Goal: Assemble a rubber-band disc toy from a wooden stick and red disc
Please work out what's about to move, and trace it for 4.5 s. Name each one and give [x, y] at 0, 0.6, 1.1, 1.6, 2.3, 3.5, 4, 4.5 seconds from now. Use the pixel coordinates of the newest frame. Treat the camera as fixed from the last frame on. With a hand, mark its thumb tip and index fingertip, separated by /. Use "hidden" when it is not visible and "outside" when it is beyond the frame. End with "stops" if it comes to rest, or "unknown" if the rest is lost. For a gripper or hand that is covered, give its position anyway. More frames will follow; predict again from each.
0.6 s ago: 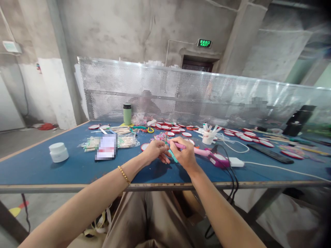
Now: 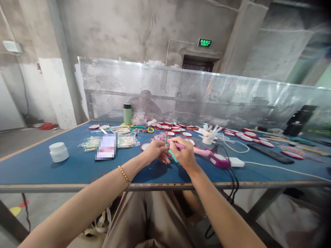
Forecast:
wooden craft stick with red and green marks: [165, 139] [163, 136] [153, 126] [153, 127] [152, 124] [158, 147] [159, 150] [159, 150]
pink marker pen: [178, 145] [186, 143] [178, 149] stops
left hand: [171, 149]/[169, 151] [168, 143]/[167, 145] [155, 136]/[154, 140] [154, 136]/[152, 141] [156, 132]/[154, 135] [162, 154]/[159, 157] stops
right hand: [172, 142]/[169, 144] [178, 138]/[174, 137] [182, 150]/[177, 145] [173, 155]/[174, 155] [152, 149]/[151, 150] [165, 158]/[164, 165] [163, 156]/[163, 163] [160, 158]/[162, 163]

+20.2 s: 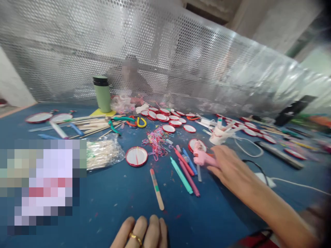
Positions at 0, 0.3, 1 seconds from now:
right hand: [207, 163]/[207, 158] [179, 172]/[176, 176] [176, 180]/[173, 186]

